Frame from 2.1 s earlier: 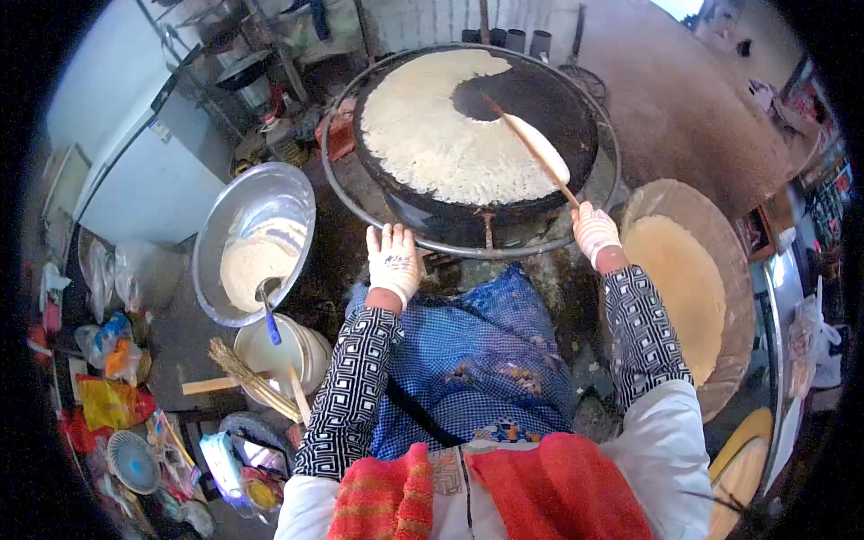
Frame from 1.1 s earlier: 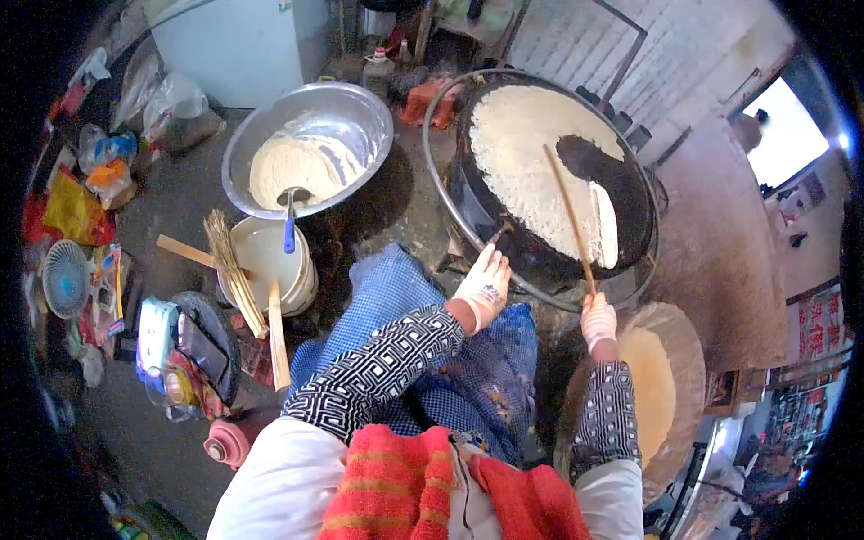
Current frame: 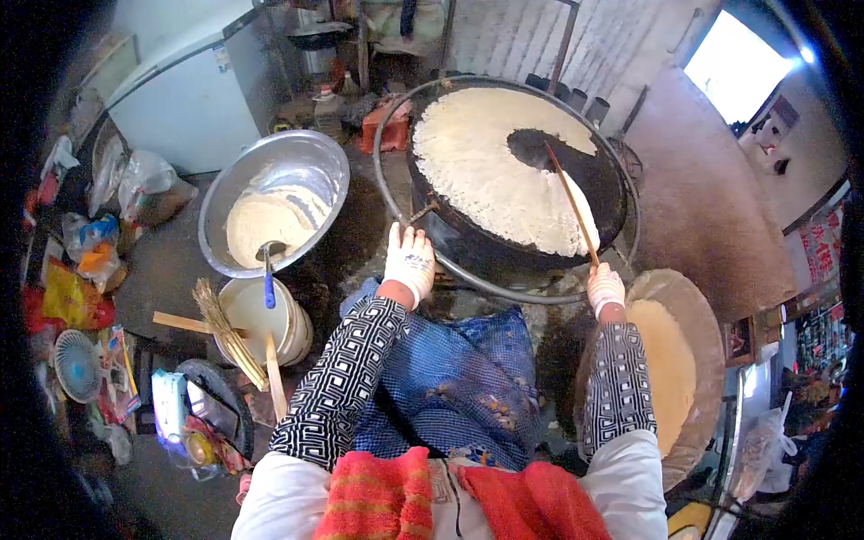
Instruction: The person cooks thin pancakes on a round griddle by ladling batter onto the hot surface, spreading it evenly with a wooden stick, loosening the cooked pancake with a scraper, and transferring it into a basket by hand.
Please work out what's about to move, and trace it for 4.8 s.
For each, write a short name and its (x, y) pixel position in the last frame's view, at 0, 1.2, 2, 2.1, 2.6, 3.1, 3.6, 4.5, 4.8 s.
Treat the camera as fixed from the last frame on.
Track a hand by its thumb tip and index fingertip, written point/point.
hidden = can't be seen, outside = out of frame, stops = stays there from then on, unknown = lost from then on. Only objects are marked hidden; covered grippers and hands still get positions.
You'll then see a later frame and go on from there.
round rotating griddle with metal ring: (513, 175) (501, 201) (525, 194) (526, 194) (531, 195) (545, 207) (576, 204) (569, 201) (577, 208)
thin wooden spreading stick: (572, 202) (574, 228) (548, 229) (577, 230) (574, 232) (593, 234) (620, 246) (583, 240) (588, 244)
left hand: (426, 261)/(422, 238) (451, 280)/(451, 264) (463, 284)/(458, 259) (484, 303)/(483, 275) (470, 295)/(473, 272) (465, 288)/(462, 266) (453, 280)/(450, 252) (518, 319)/(519, 294) (513, 318)/(508, 291)
right hand: (591, 270)/(599, 274) (593, 287)/(600, 295) (583, 292)/(592, 294) (592, 290)/(599, 293) (594, 291)/(601, 294) (606, 294)/(610, 297) (624, 302)/(628, 308) (609, 300)/(612, 307) (615, 305)/(617, 311)

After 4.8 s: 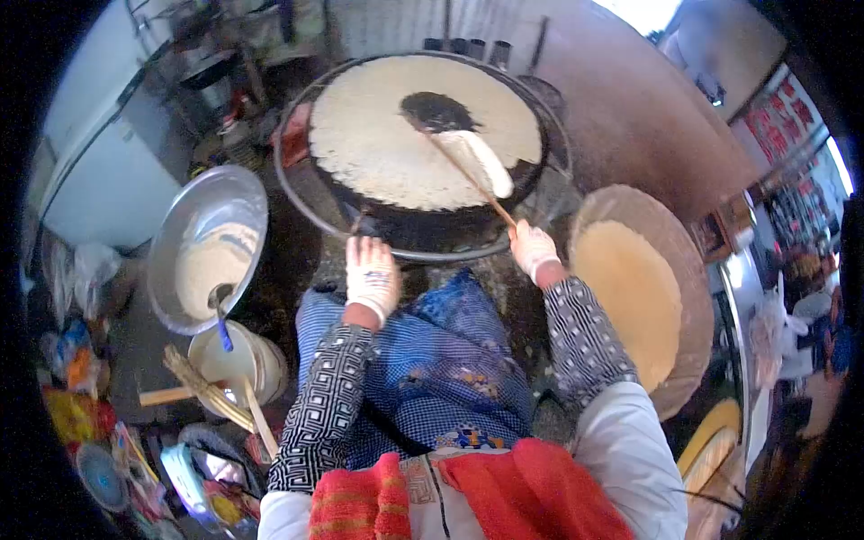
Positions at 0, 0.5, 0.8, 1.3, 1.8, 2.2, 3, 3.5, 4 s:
round rotating griddle with metal ring: (427, 138) (438, 144) (443, 144) (442, 152) (454, 173) (465, 180) (493, 221) (543, 246) (523, 241)
thin wooden spreading stick: (463, 171) (487, 168) (485, 171) (450, 210) (485, 245) (462, 220) (525, 242) (541, 279) (544, 257)
left hand: (394, 269)/(383, 244) (364, 260)/(354, 238) (436, 287)/(428, 256) (387, 272)/(382, 256) (438, 299)/(431, 274) (417, 303)/(412, 279) (388, 311)/(381, 289) (504, 392)/(501, 374) (433, 346)/(426, 324)
right hand: (514, 226)/(523, 232) (519, 227)/(528, 229) (524, 230)/(531, 234) (517, 277)/(526, 277) (540, 308)/(549, 305) (525, 273)/(534, 273) (560, 296)/(564, 298) (603, 347)/(604, 345) (577, 308)/(583, 308)

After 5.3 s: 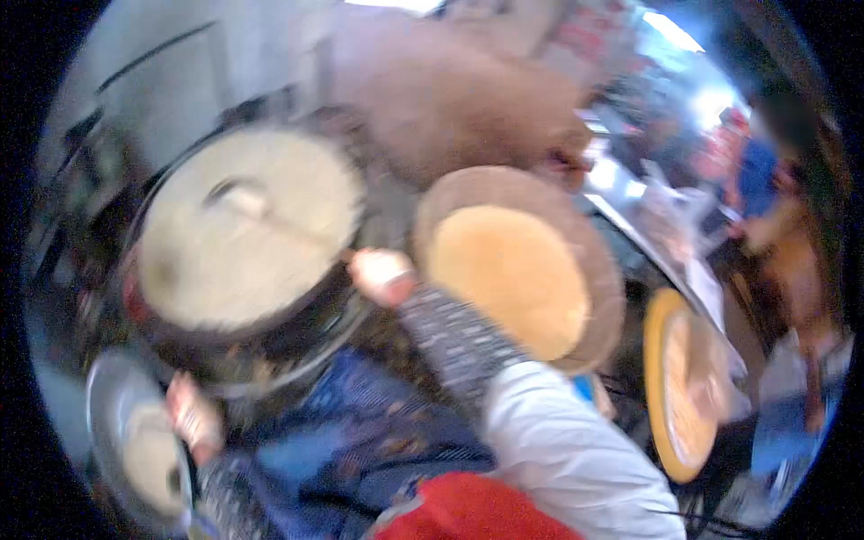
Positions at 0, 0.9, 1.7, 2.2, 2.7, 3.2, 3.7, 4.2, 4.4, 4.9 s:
round rotating griddle with metal ring: (251, 236) (261, 247) (302, 244) (328, 250) (331, 256) (318, 257) (305, 261) stops
thin wooden spreading stick: (297, 232) (308, 237) (360, 234) (384, 246) (402, 242) (386, 231) (393, 251) (344, 258) (353, 262) (335, 284)
metal ladle with blue handle: (186, 502) (186, 502) (186, 502) (186, 502) (186, 502) (186, 502) (186, 502) (186, 502) (250, 513) (246, 528)
left hand: (198, 398)/(185, 377) (249, 417)/(228, 394) (360, 390)/(334, 374) (346, 403)/(316, 385) (401, 379)/(386, 371) (296, 381)/(296, 382) (322, 393)/(320, 396) (330, 440)/(308, 429) (281, 513)/(254, 510) (290, 538)/(262, 539)
right hand: (360, 272)/(365, 272) (369, 271)/(374, 275) (425, 260)/(433, 257) (453, 270)/(461, 267) (462, 266)/(469, 264) (446, 247)/(458, 250) (427, 293)/(419, 282) (383, 289)/(376, 281) (378, 299)/(373, 289) (365, 329)/(357, 320)

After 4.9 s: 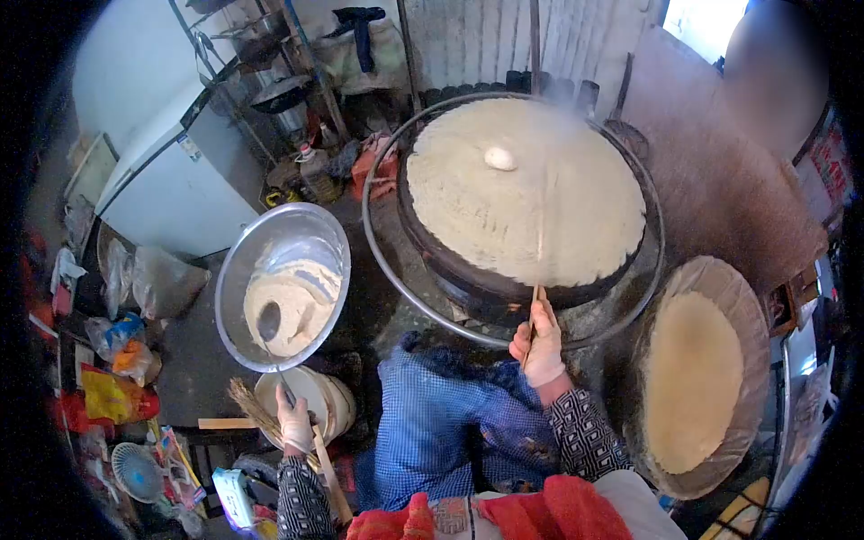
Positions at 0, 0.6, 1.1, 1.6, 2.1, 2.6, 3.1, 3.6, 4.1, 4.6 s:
thin wooden spreading stick: (541, 243) (546, 293) (509, 266) (523, 269) (557, 245) (624, 245) (519, 263) (462, 283) (597, 219) (510, 246)
metal ladle with blue handle: (275, 358) (476, 190) (479, 221) (309, 311) (295, 336) (297, 338) stops
left hand: (300, 396)/(278, 377) (491, 259)/(478, 221) (527, 263)/(512, 246) (309, 344)/(315, 338) (310, 353)/(291, 338) (356, 279)/(363, 245) (490, 354)/(489, 336) (440, 312)/(429, 286) (439, 332)/(433, 309) (530, 370)/(524, 347)
right hand: (537, 302)/(535, 289) (552, 375)/(547, 354) (525, 351)/(518, 332) (573, 347)/(565, 331) (573, 334)/(573, 315) (608, 326)/(611, 308) (548, 364)/(550, 343) (510, 371)/(507, 349) (608, 294)/(608, 273) (550, 318)/(550, 290)

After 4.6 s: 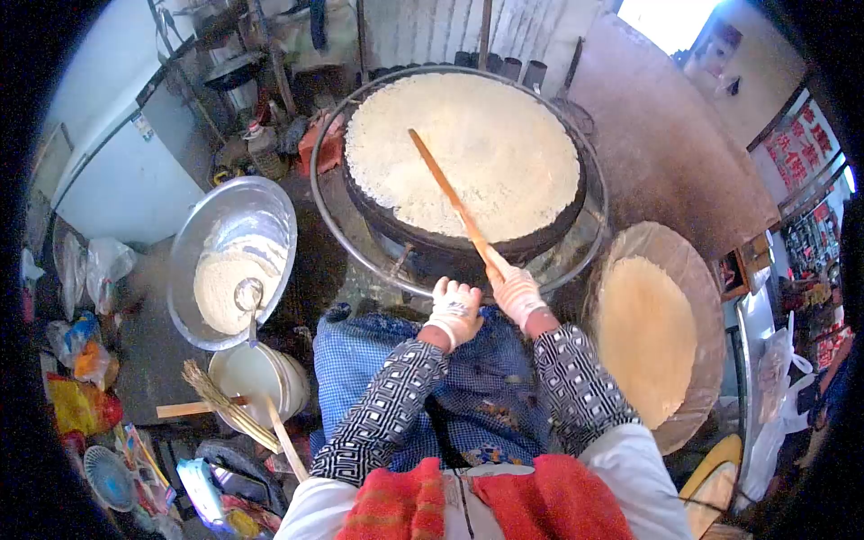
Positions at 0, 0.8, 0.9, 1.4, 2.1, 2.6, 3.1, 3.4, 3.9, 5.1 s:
thin wooden spreading stick: (454, 200) (474, 216) (525, 206) (577, 147) (365, 273) (288, 408) (275, 427) (275, 427) hidden hidden
long wide wooden scraper: (286, 440) (286, 440) (286, 440) (286, 440) (286, 440) (286, 440) (311, 431) (427, 252) (527, 334) (434, 233)
left hand: (480, 319)/(472, 298) (447, 304)/(445, 295) (423, 297)/(419, 286) (330, 234)/(331, 235) (456, 331)/(456, 330) (461, 405)/(465, 398) (450, 395)/(454, 380) (448, 388)/(445, 373) (542, 341)/(560, 307) (424, 229)/(424, 181)
right hand: (496, 264)/(495, 238) (534, 288)/(527, 263) (565, 278)/(561, 253) (590, 197)/(590, 184) (447, 372)/(436, 343) (293, 421)/(309, 436) (384, 461)/(381, 471) (516, 456)/(499, 414) (556, 430)/(569, 399) (477, 329)/(476, 303)

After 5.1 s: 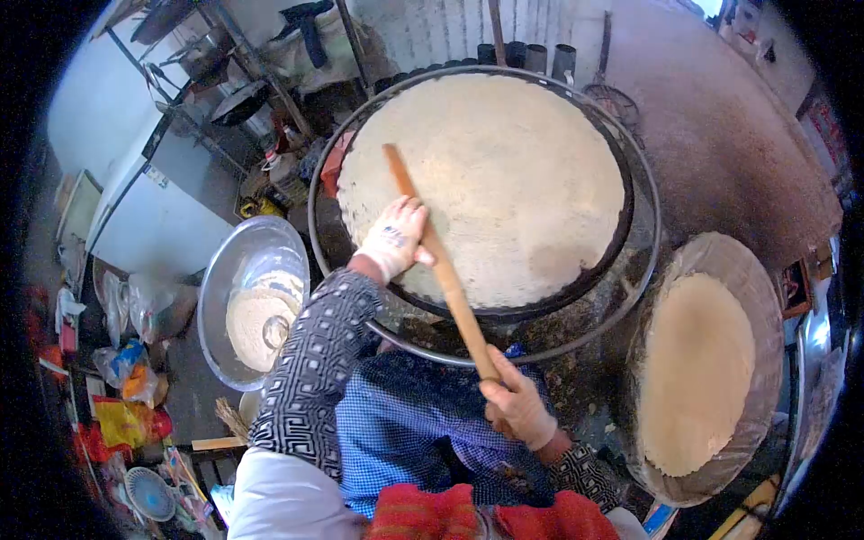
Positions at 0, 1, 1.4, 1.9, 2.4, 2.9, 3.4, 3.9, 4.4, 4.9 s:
long wide wooden scraper: (441, 267) (494, 333) (478, 321) (391, 336) (535, 366) (566, 343) (492, 295) (573, 330) (416, 328) (538, 219)
left hand: (430, 263)/(426, 206) (486, 342)/(482, 270) (372, 324)/(353, 288) (474, 384)/(463, 357) (533, 400)/(540, 339) (564, 396)/(573, 316) (484, 299)/(482, 228) (556, 380)/(571, 302) (415, 333)/(396, 273) (400, 342)/(389, 330)
right hand: (484, 389)/(488, 353) (525, 464)/(532, 430) (510, 450)/(521, 417) (467, 442)/(474, 409) (550, 495)/(561, 469) (552, 491)/(571, 463) (518, 417)/(520, 385) (544, 484)/(564, 457) (468, 446)/(473, 413) (563, 327)/(574, 296)

